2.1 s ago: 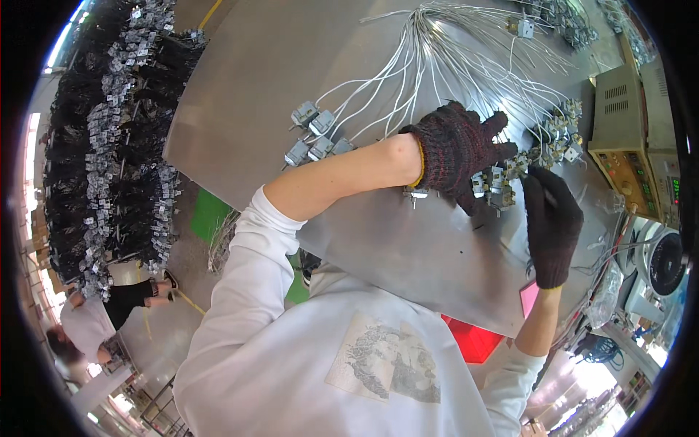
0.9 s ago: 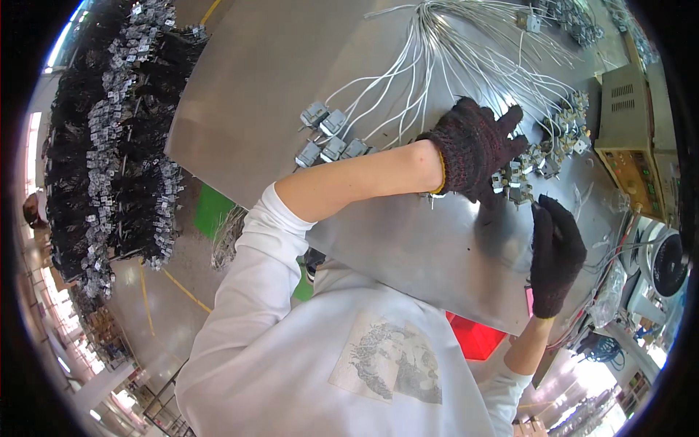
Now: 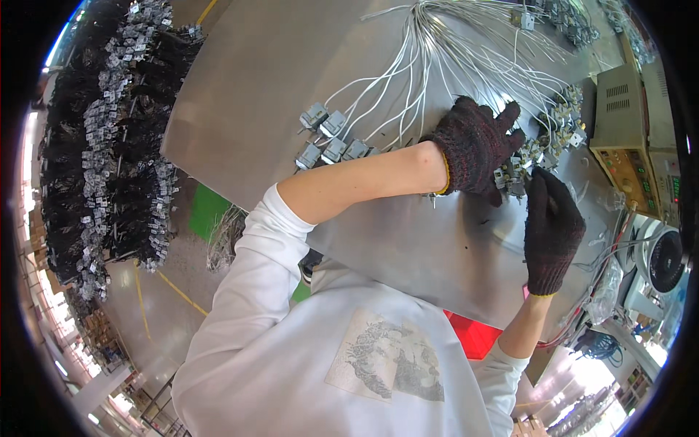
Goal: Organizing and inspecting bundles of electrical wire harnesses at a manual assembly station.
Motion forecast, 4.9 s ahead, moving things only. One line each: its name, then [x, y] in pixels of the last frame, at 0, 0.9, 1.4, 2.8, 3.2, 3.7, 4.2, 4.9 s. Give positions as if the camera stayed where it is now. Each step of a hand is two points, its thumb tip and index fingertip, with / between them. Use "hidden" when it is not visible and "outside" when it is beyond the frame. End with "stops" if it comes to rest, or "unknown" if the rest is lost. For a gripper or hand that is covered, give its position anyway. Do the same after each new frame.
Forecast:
bundle of white-wired small motors: [472, 85] [475, 89] [492, 78] [502, 93] [502, 96] [499, 95] [504, 100] [506, 99]
left hand: [494, 197]/[511, 134] [493, 198]/[513, 137] [464, 171]/[488, 112] [464, 210]/[508, 143] [468, 210]/[513, 145] [483, 216]/[519, 146] [497, 220]/[532, 150] [483, 217]/[520, 165]
right hand: [534, 185]/[538, 174] [520, 200]/[524, 186] [500, 196]/[502, 177] [535, 186]/[537, 173] [539, 206]/[541, 194] [539, 210]/[542, 194] [532, 193]/[534, 180] [532, 196]/[533, 177]

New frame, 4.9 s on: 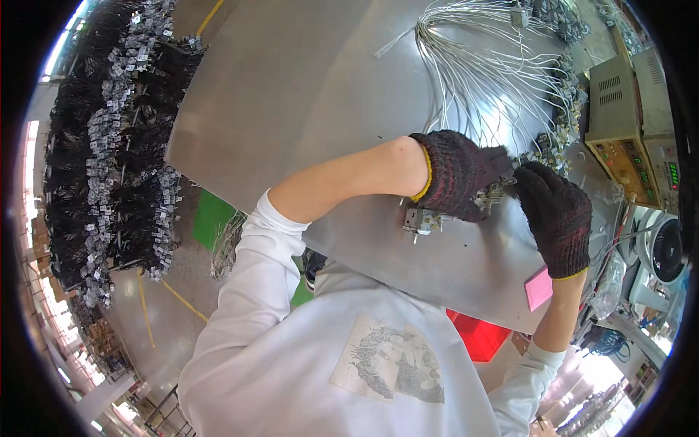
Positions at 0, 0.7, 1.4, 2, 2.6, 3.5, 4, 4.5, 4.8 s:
test clip with gray cable: hidden hidden hidden [534, 214] [532, 223] [528, 224] [525, 237] [517, 237] [515, 238]
left hand: [474, 216]/[510, 162] [440, 220]/[504, 166] [460, 241]/[515, 187] [464, 240]/[513, 190] [469, 239]/[516, 190] stops
right hand: [524, 192]/[523, 172] [529, 188]/[532, 173] [534, 217]/[535, 203] [531, 230]/[533, 217] [525, 242]/[528, 228] [510, 243]/[512, 227] [506, 260]/[512, 244] [501, 260]/[505, 243] [499, 263]/[499, 246]

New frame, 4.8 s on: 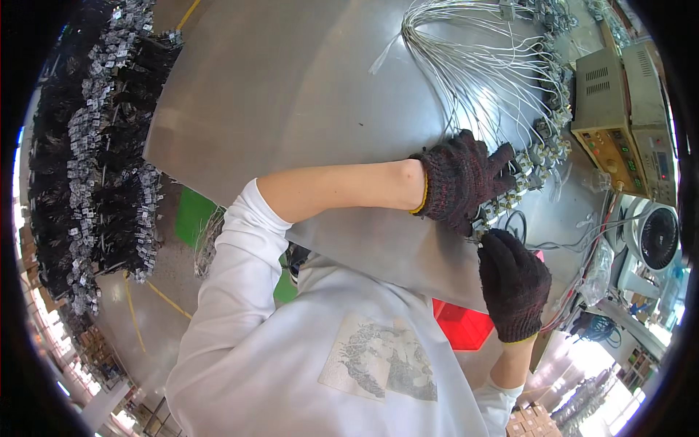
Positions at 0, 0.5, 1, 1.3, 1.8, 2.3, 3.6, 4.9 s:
bundle of white-wired small motors: [484, 90] [485, 87] [490, 93] [490, 93] [491, 92] [490, 94] [502, 100] [623, 168]
test clip with gray cable: [506, 229] [507, 228] [515, 254] [517, 247] [520, 236] [522, 224] [521, 229] [516, 256]
left hand: [458, 226]/[506, 177] [430, 208]/[487, 177] [471, 225]/[510, 186] [481, 222]/[509, 184] [474, 226]/[507, 182] [473, 227]/[508, 181] [471, 223]/[505, 184] [441, 177]/[465, 143]
right hand: [490, 255]/[490, 238] [490, 255]/[491, 238] [517, 241]/[522, 228] [507, 228]/[511, 213] [506, 238]/[510, 222] [497, 240]/[497, 222] [491, 236]/[489, 218] [519, 252]/[531, 236]

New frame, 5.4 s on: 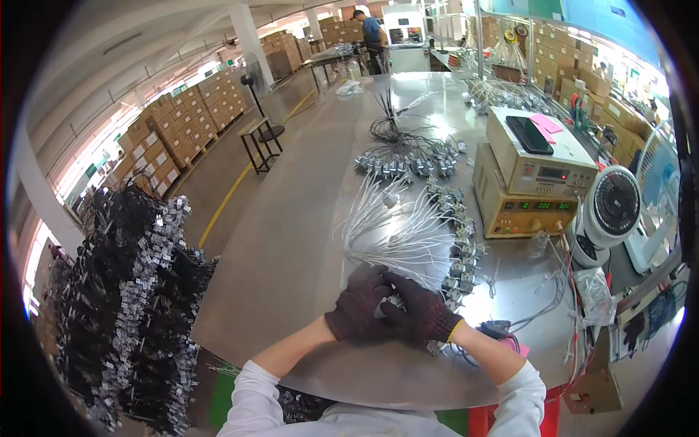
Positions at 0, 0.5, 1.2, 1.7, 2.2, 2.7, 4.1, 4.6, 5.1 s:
bundle of white-wired small motors: [413, 238] [402, 241] [382, 259] [343, 252] [343, 250] [346, 249] [356, 291] [358, 294] [352, 297]
single small motor with white wire: [388, 306] [386, 313] [453, 376] [571, 401] [578, 403] [610, 373] hidden hidden hidden
single small motor with white wire: [390, 199] hidden hidden hidden hidden hidden [376, 216] [447, 303] [531, 360]
left hand: [395, 320]/[393, 288] [378, 278]/[375, 236] [337, 277]/[332, 261] [294, 268]/[289, 253] [288, 265]/[288, 246] [296, 265]/[296, 245] [314, 311]/[317, 295] [301, 306]/[304, 290] [292, 289]/[294, 276]
right hand: [384, 308]/[388, 273] [368, 304]/[363, 287] [461, 393]/[447, 383] [563, 422]/[569, 404] [573, 409]/[575, 403] [611, 379]/[615, 371] [372, 243]/[369, 240] [449, 311]/[452, 309] [551, 357]/[551, 353]

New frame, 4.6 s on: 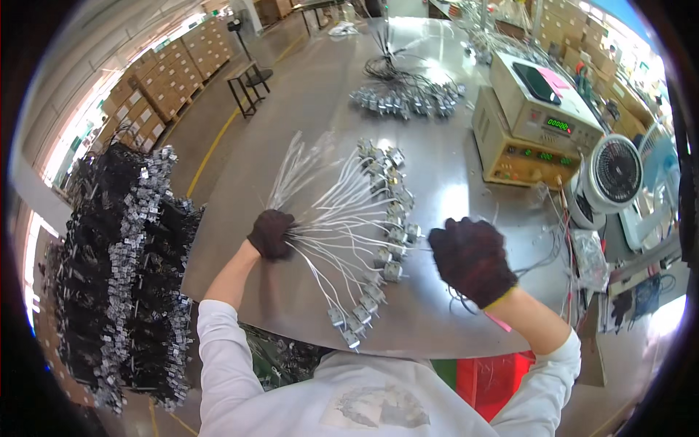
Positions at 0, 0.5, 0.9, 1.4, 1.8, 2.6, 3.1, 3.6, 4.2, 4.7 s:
bundle of white-wired small motors: [344, 227] [338, 231] [302, 209] [310, 209] [325, 223] [318, 244] [332, 169] [383, 130] [367, 99] [376, 69]
single small motor with white wire: [437, 243] [519, 317] [561, 376] [600, 366] hidden hidden hidden hidden hidden hidden
left hand: [286, 242]/[290, 226] [277, 225]/[279, 211] [253, 210]/[254, 191] [256, 214]/[257, 193] [251, 211]/[255, 198] [294, 227]/[316, 212] [267, 249]/[274, 232] [256, 251]/[261, 238] [252, 246]/[259, 230] [256, 243]/[262, 227]
right hand: [439, 249]/[442, 247] [539, 317]/[539, 313] [564, 380]/[567, 372] [593, 373]/[605, 359] [574, 286]/[579, 272] [318, 250]/[317, 217] [341, 175]/[357, 161] [374, 116]/[384, 89] [381, 145]/[379, 126] [379, 100]/[377, 81]

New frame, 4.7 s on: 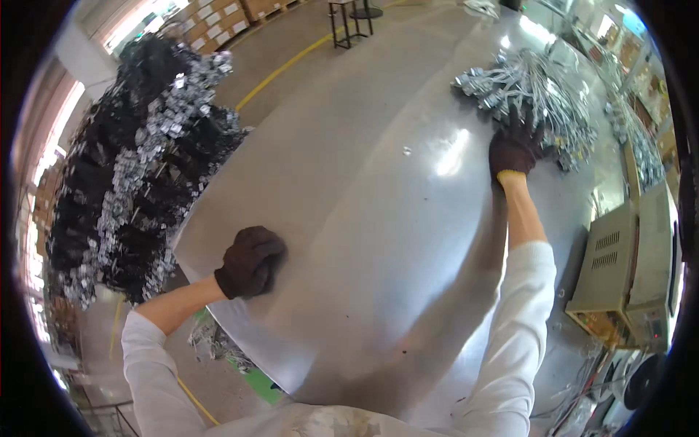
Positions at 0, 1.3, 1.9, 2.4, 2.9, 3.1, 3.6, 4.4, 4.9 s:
bundle of white-wired small motors: [526, 98] [537, 110] stops
bundle of white-wired small motors: hidden [216, 347] [218, 338] [239, 351] [267, 404] [284, 420] [200, 426] outside [447, 416]
left hand: [265, 261]/[279, 247] [191, 333]/[185, 322] [231, 347]/[218, 336] [247, 372]/[246, 375] [265, 425]/[266, 419] [278, 434]/[278, 428] [179, 436]/outside unknown
right hand: [501, 131]/[511, 106] [222, 296]/[212, 275] [195, 293]/[180, 276] [203, 294]/[190, 275] [203, 298]/[193, 284] [205, 303]/[194, 291] [234, 316]/[223, 304] outside [457, 377]/[487, 362]

